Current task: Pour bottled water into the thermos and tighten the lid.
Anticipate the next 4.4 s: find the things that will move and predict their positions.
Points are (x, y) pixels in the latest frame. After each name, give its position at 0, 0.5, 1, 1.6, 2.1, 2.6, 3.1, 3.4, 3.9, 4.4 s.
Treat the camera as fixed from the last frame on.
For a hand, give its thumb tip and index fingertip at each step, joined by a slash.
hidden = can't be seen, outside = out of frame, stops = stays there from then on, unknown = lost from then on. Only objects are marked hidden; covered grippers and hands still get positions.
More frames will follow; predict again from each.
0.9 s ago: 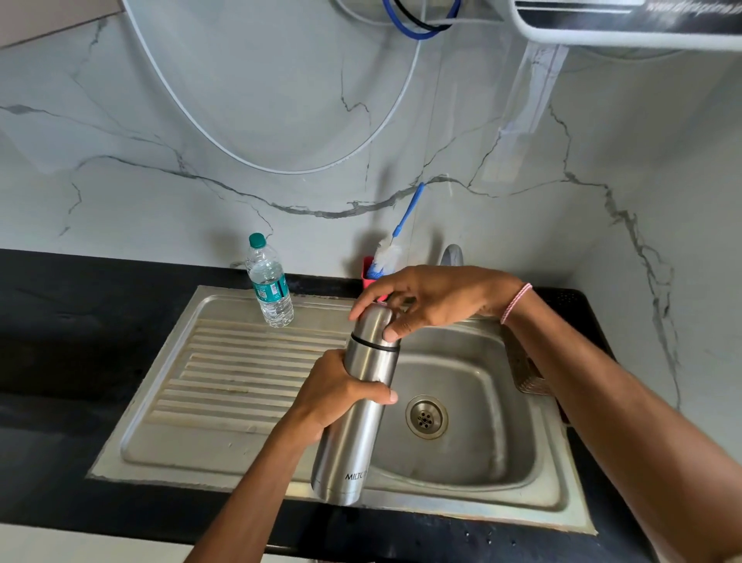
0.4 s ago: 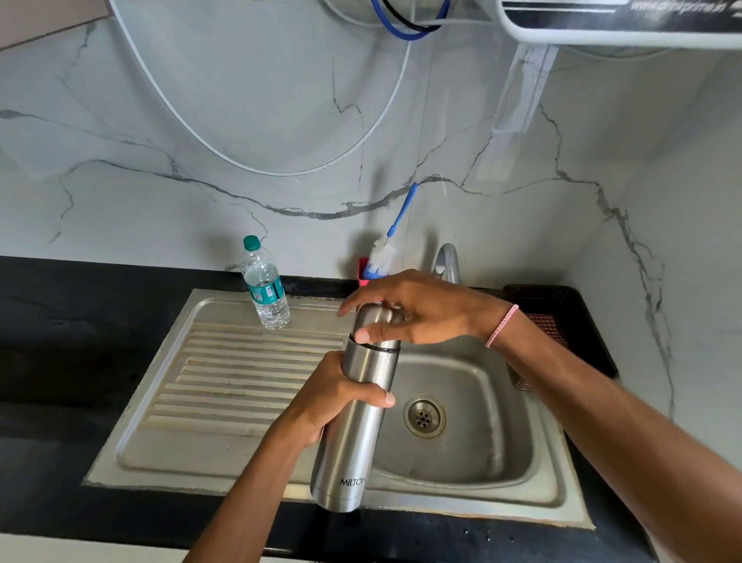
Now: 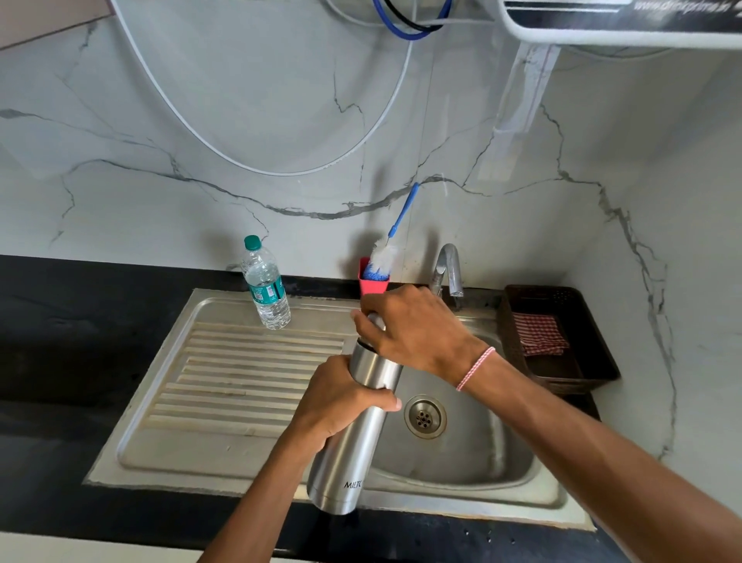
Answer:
stainless steel thermos: (352, 431) (353, 433) (347, 432) (358, 416) (347, 421) (343, 427) (321, 424) (313, 405) (311, 355) (303, 301)
steel thermos lid: (381, 333) (386, 345) (381, 342) (376, 315) (369, 324) (374, 337) (338, 343) (312, 344) (306, 318) (311, 272)
left hand: (399, 408)/(378, 392) (399, 408)/(378, 392) (393, 413)/(378, 395) (369, 328)/(399, 345) (374, 358)/(378, 373) (395, 383)/(374, 382) (361, 380)/(349, 371) (342, 384)/(319, 360) (266, 335)/(283, 332) (289, 371)/(269, 345)
right hand: (355, 313)/(375, 323) (370, 318)/(384, 328) (372, 303)/(400, 341) (351, 373)/(369, 312) (362, 304)/(364, 296) (360, 318)/(377, 330) (363, 323)/(348, 329) (305, 430)/(319, 347) (293, 348)/(319, 312) (290, 297)/(319, 271)

